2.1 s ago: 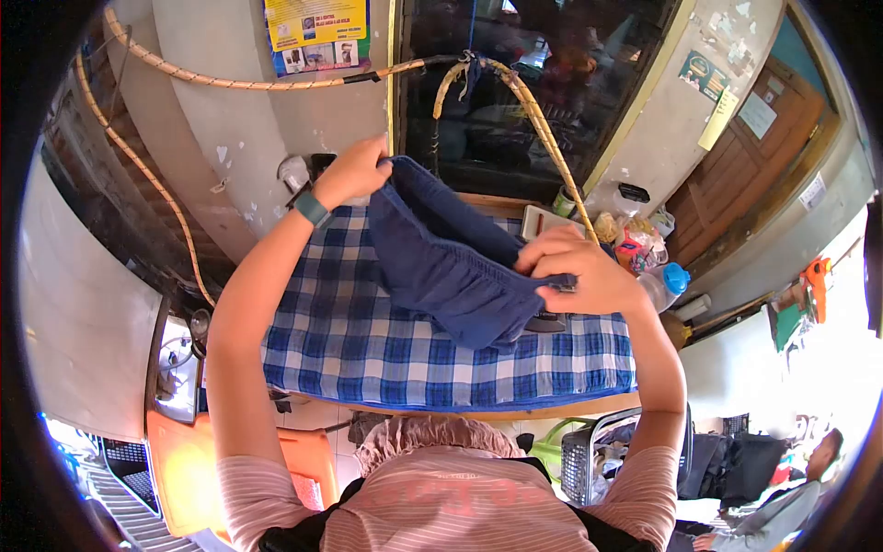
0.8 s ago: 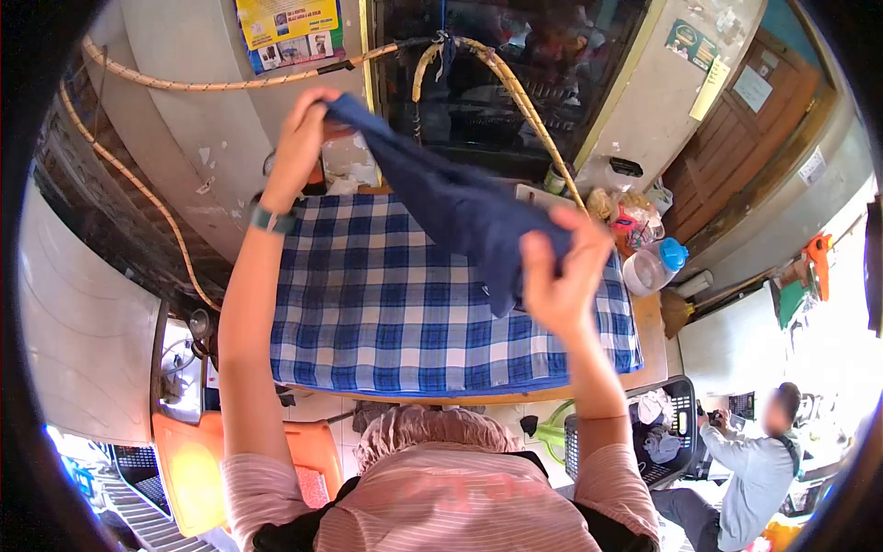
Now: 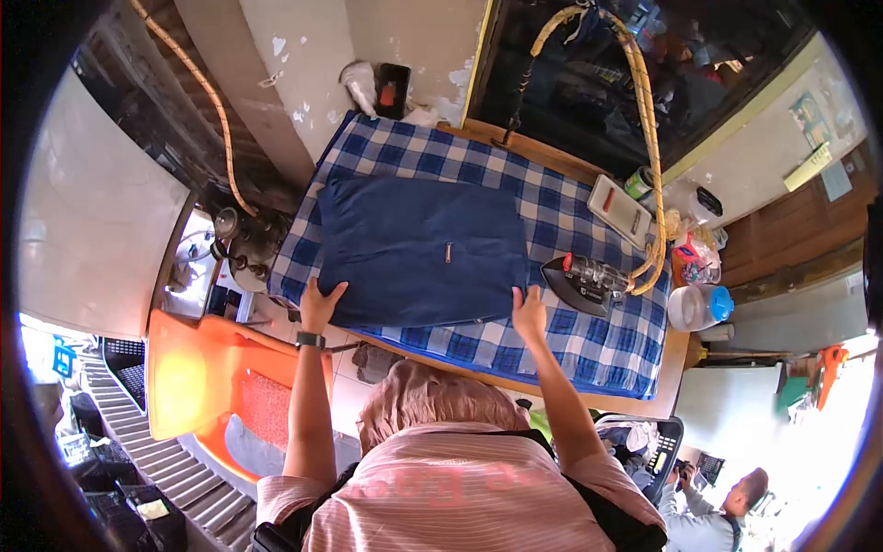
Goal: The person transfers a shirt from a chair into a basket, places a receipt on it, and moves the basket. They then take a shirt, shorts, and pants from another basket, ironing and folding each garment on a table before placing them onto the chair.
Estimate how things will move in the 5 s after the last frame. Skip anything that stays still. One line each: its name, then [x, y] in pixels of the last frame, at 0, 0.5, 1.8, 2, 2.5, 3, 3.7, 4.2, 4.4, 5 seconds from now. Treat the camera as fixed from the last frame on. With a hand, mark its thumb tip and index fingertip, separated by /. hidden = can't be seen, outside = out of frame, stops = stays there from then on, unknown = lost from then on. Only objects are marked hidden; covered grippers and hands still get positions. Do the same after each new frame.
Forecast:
navy blue shorts: [425, 251] [422, 258] [409, 237] [398, 259] [411, 252] [410, 241] [422, 275] [422, 274] [418, 276] [417, 261]
steam iron with hose: [585, 284] [578, 280] [376, 286] [409, 216] [560, 253] [586, 265] [586, 265] [576, 274] [576, 266] [367, 330]
left hand: [341, 279]/[312, 275] [418, 291]/[412, 275] [325, 258]/[323, 272] [328, 265]/[317, 275] [321, 258]/[324, 248] [318, 170]/[323, 169] [305, 319]/[304, 306] [324, 309]/[312, 307] [315, 305]/[303, 304] [345, 221]/[337, 235]
right hand: [513, 287]/[529, 288] [585, 279]/[594, 246] [365, 271]/[380, 256] [395, 201]/[413, 202] [570, 239]/[582, 242] [508, 216]/[515, 205] [517, 336]/[510, 331] [591, 258]/[596, 239] [575, 259]/[580, 256] [357, 338]/[359, 314]

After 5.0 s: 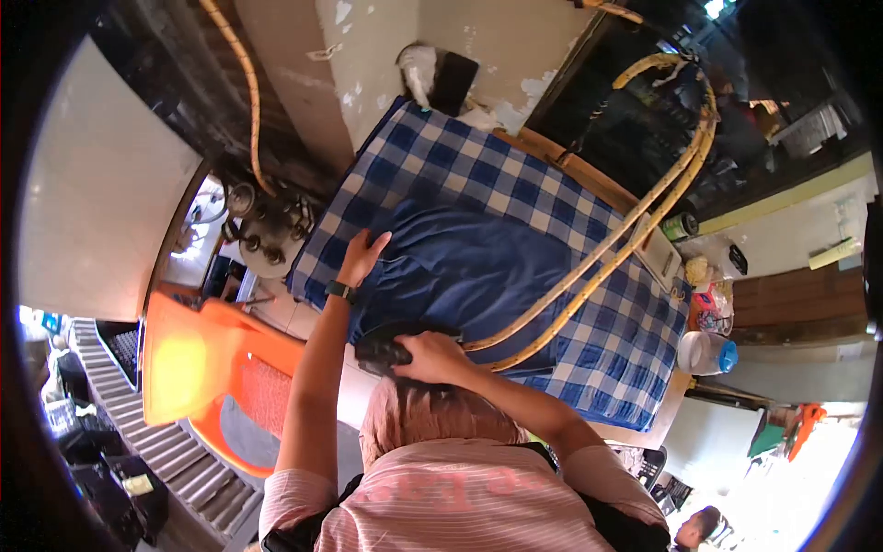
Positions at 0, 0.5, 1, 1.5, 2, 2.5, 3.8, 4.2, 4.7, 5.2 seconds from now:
navy blue shorts: [462, 283] [455, 288] [449, 283] [425, 280] [413, 289] [457, 316] [454, 315] [455, 321] [420, 375] [274, 431]
steam iron with hose: [403, 352] [551, 273] [621, 324] [621, 324] [621, 324] [616, 326] [578, 281] [622, 294] stops
left hand: [389, 229]/[375, 240] [379, 218]/[365, 212] [513, 304]/[508, 267] [488, 375]/[454, 332] [422, 358]/[427, 350] [415, 351]/[415, 355] [446, 380]/[449, 381] [467, 388]/[467, 386] [380, 433]/[378, 411] [227, 428]/[233, 409]
right hand: [398, 367]/[400, 338] [556, 254]/[563, 268] [546, 330]/[564, 329] [483, 280]/[490, 260] [458, 226]/[468, 202] [628, 336]/[629, 308] [583, 264]/[589, 271] [540, 261]/[548, 236] [491, 339]/[488, 325] [301, 418]/[308, 409]

